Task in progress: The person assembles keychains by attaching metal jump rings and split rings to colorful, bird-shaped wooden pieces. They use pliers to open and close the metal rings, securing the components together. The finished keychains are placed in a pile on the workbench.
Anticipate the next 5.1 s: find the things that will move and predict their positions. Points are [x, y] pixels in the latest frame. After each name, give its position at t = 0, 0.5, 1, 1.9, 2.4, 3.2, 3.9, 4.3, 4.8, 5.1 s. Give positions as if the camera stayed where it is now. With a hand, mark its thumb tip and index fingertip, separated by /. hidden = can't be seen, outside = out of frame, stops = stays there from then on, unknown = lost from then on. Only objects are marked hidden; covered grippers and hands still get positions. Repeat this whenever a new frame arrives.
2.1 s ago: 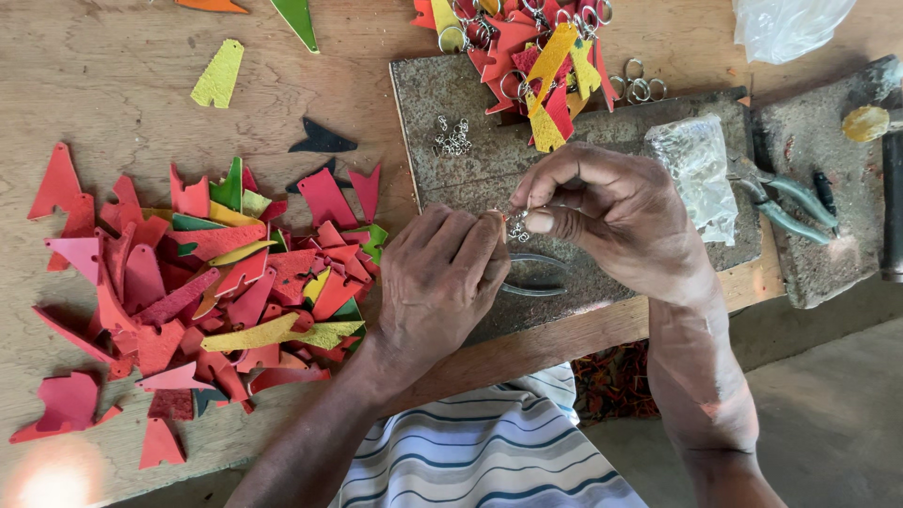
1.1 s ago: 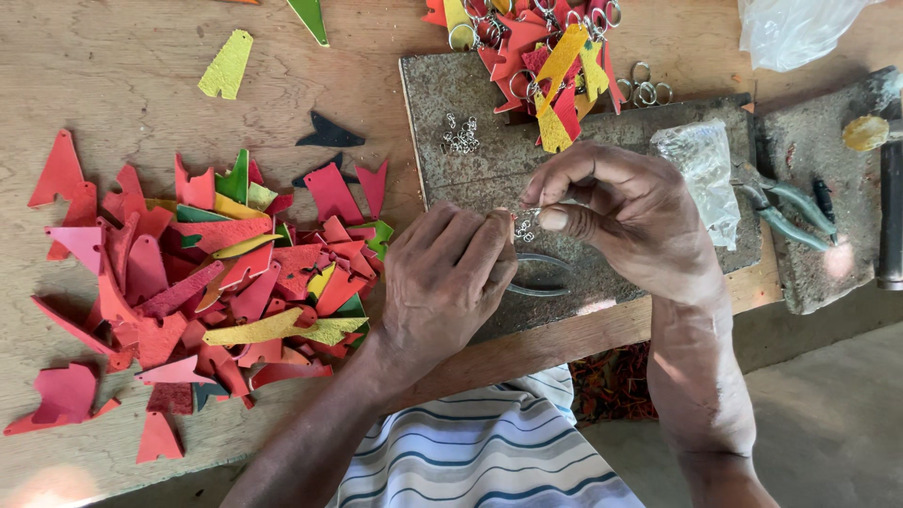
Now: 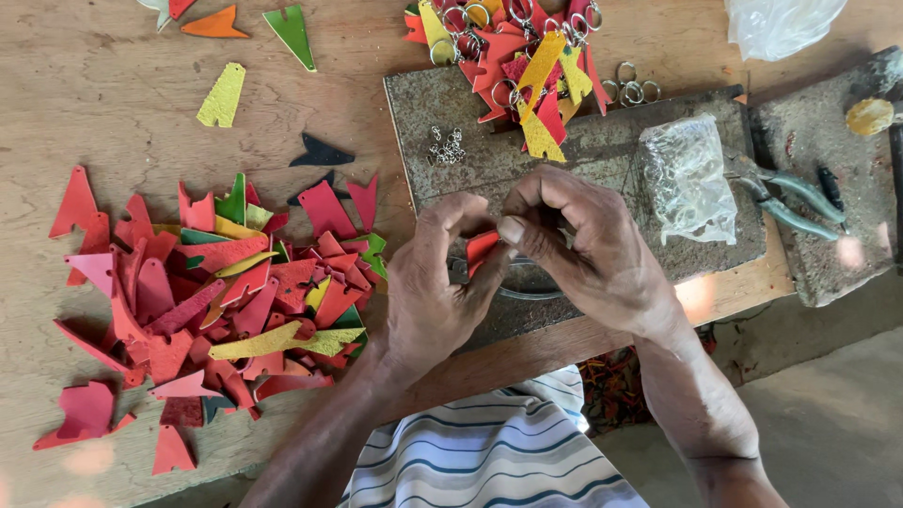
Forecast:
red bird-shaped keychain piece: [481, 248] [481, 248] [458, 237] [474, 236] [483, 235] [453, 241] [446, 230] [445, 228] [451, 223] [459, 232]
grey metal slip-joint pliers: [525, 284] [525, 284] [496, 273] [539, 149] [562, 156] [527, 239] [517, 239] stops
left hand: [508, 248]/[474, 200] [496, 242]/[499, 216] [468, 225]/[467, 203] [478, 256]/[486, 223] [475, 253]/[478, 221] [472, 240]/[468, 220] [463, 225]/[459, 211] [456, 228]/[455, 209] [453, 232]/[454, 207] [462, 236]/[459, 215]
right hand: [499, 231]/[515, 221] [514, 238]/[532, 213] [516, 312]/[513, 249] [501, 237]/[518, 211] [532, 219]/[521, 214] [573, 269]/[530, 222] [532, 278]/[526, 240] [543, 271]/[528, 240] [550, 267]/[531, 230] [552, 264]/[528, 216]

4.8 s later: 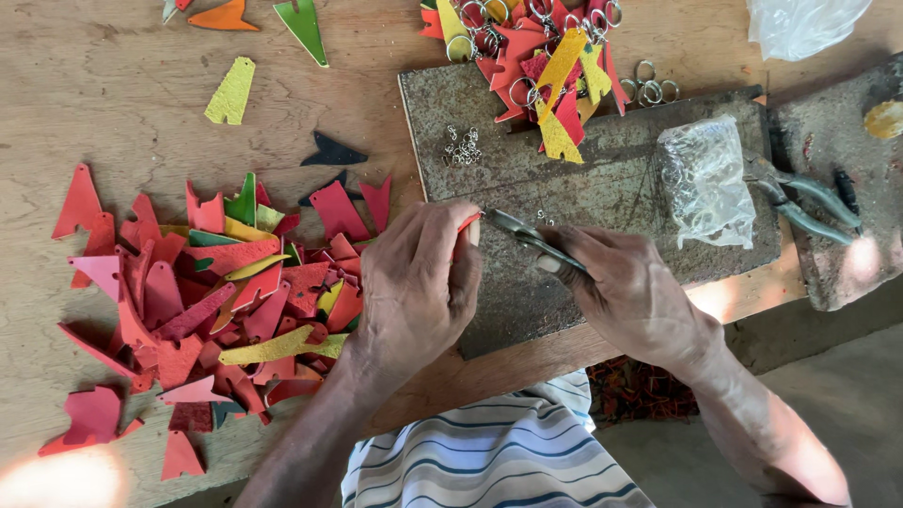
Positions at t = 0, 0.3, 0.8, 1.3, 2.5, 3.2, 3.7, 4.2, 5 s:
red bird-shaped keychain piece: [464, 226] [473, 236] [477, 241] [469, 238] [470, 225] [465, 228] [468, 228] [469, 227] [458, 232]
grey metal slip-joint pliers: [525, 236] [530, 238] [530, 244] [527, 239] [530, 231] [534, 220] [531, 226] [528, 223] [605, 209]
left hand: [466, 235]/[468, 210] [475, 239]/[474, 219] [479, 243]/[476, 224] [473, 246]/[473, 223] [479, 236]/[474, 223] [478, 236]/[480, 223] [477, 234]/[476, 223] [475, 235]/[475, 223] [479, 237]/[488, 224]
right hand: [562, 270]/[544, 232] [564, 267]/[542, 218] [569, 265]/[546, 214] [556, 242]/[543, 219] [584, 256]/[550, 218] [572, 221]/[554, 200] [575, 226]/[559, 204] [578, 221]/[561, 195] [527, 254]/[554, 232]

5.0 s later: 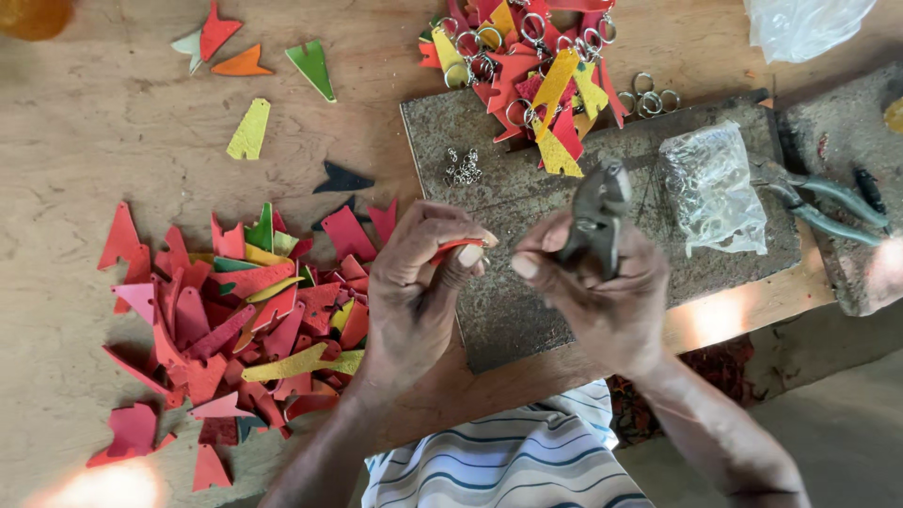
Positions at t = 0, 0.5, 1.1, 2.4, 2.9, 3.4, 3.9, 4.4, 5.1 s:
red bird-shaped keychain piece: [457, 247] [475, 246] [515, 291] [518, 279] [506, 286] [510, 291] [517, 265] [555, 257] [533, 260]
grey metal slip-joint pliers: [597, 219] [578, 182] [503, 185] [494, 185] [588, 183] [565, 175] [607, 178] [629, 185] [614, 163]
left hand: [478, 251]/[485, 239] [478, 247]/[485, 230] [514, 300]/[516, 265] [516, 294]/[514, 262] [514, 299]/[502, 263] [516, 297]/[508, 263] [510, 272]/[518, 244] [533, 278]/[532, 265] [525, 282]/[527, 256]
right hand: [525, 265]/[549, 243] [497, 250]/[530, 227] [541, 270]/[534, 237] [532, 260]/[522, 238] [529, 281]/[553, 240] [547, 279]/[544, 233] [551, 284]/[569, 234] [571, 291]/[598, 252] [553, 272]/[579, 228]

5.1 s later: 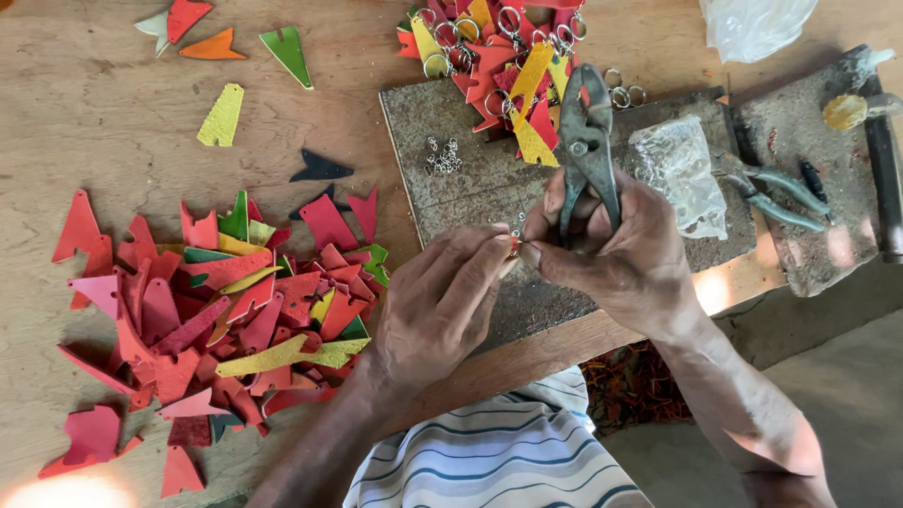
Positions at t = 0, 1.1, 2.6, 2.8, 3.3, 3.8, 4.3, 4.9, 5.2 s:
red bird-shaped keychain piece: [511, 246] [489, 236] [514, 288] [513, 286] [510, 285] [481, 257] [476, 236] [535, 164] [456, 122]
grey metal slip-joint pliers: [586, 147] [585, 157] [541, 269] [540, 267] [538, 269] [541, 272] [513, 293] [554, 290] [554, 290]
left hand: [503, 268]/[504, 240] [509, 277]/[509, 269] [514, 287]/[510, 271] [514, 288]/[510, 272] [511, 285]/[504, 271] [486, 263]/[478, 247] [476, 240]/[474, 206] [536, 258]/[532, 184] [548, 248]/[543, 190]
right hand: [530, 258]/[555, 212] [536, 271]/[550, 213] [518, 241]/[541, 221] [520, 233]/[538, 223] [519, 233]/[531, 230] [551, 284]/[557, 249] [497, 313]/[516, 241] [553, 175]/[555, 144] [611, 228]/[627, 192]

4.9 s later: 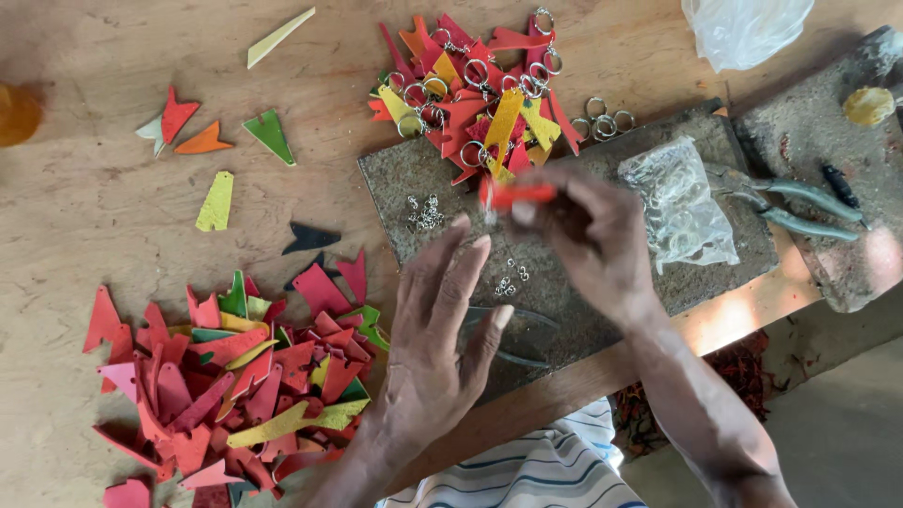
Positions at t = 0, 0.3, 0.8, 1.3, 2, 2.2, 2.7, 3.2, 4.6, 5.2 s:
red bird-shaped keychain piece: [516, 195] [479, 147] stops
small clear plastic bag of key rings: [679, 202] [679, 202] [648, 205] [670, 203] [686, 217] [678, 210] [687, 206] [661, 185] [640, 183] [640, 183]
crimson notched bird-shaped piece: [353, 272] [353, 272] [353, 272] [353, 272] [353, 272] [353, 272] [353, 272] [353, 272] [353, 272] [405, 277]
bunch of metal key rings: hidden hidden hidden hidden hidden hidden [708, 253] [664, 256] [585, 250] [585, 250]
left hand: [501, 303]/[479, 238] [514, 291]/[500, 237] [625, 212]/[594, 152] [647, 219]/[605, 182] [702, 229]/[697, 155] [695, 233]/[686, 168] [662, 227]/[662, 156] [653, 174]/[645, 137] [398, 264]/[388, 230] [422, 272]/[403, 265]
right hand: [519, 214]/[518, 183] [588, 258]/[596, 222] [673, 256]/[676, 231] [656, 257]/[677, 218] [660, 260]/[674, 218] [655, 255]/[673, 211] [632, 272]/[653, 248] [617, 283]/[632, 262] [633, 250]/[640, 247] [537, 272]/[540, 258]

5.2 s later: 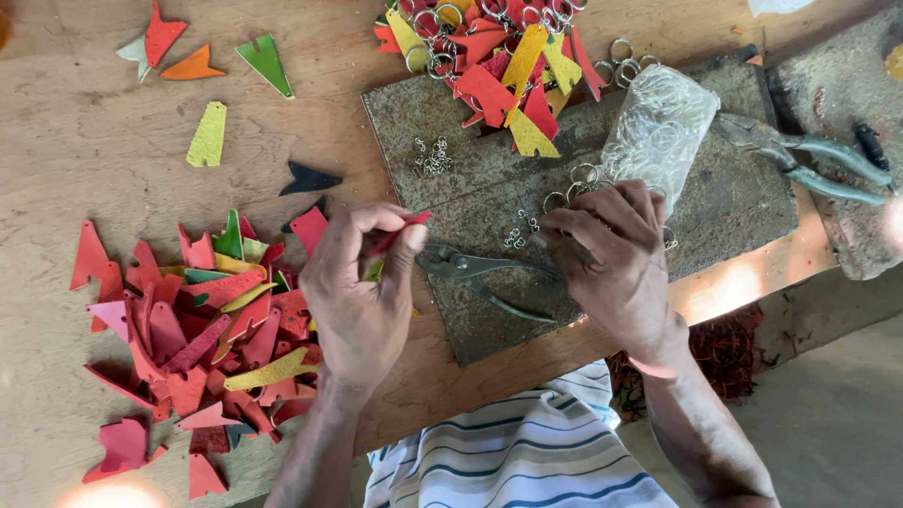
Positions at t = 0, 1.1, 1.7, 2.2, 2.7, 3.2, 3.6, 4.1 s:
crimson notched bird-shaped piece: [399, 233] [462, 247] [471, 252] [475, 269] [475, 243] [463, 261] [477, 280] [485, 286]
left hand: [418, 228]/[398, 220] [493, 247]/[488, 232] [511, 242]/[499, 229] [528, 232]/[517, 217] [519, 240]/[527, 219] [506, 243]/[511, 240] [490, 236]/[499, 236] [500, 241]/[504, 240]
right hand: [541, 235]/[546, 219] [503, 230]/[530, 195] [530, 247]/[537, 231] [535, 237]/[544, 226] [532, 230]/[542, 221] [576, 184]/[565, 182] [562, 202]/[565, 193] [539, 229]/[530, 226]

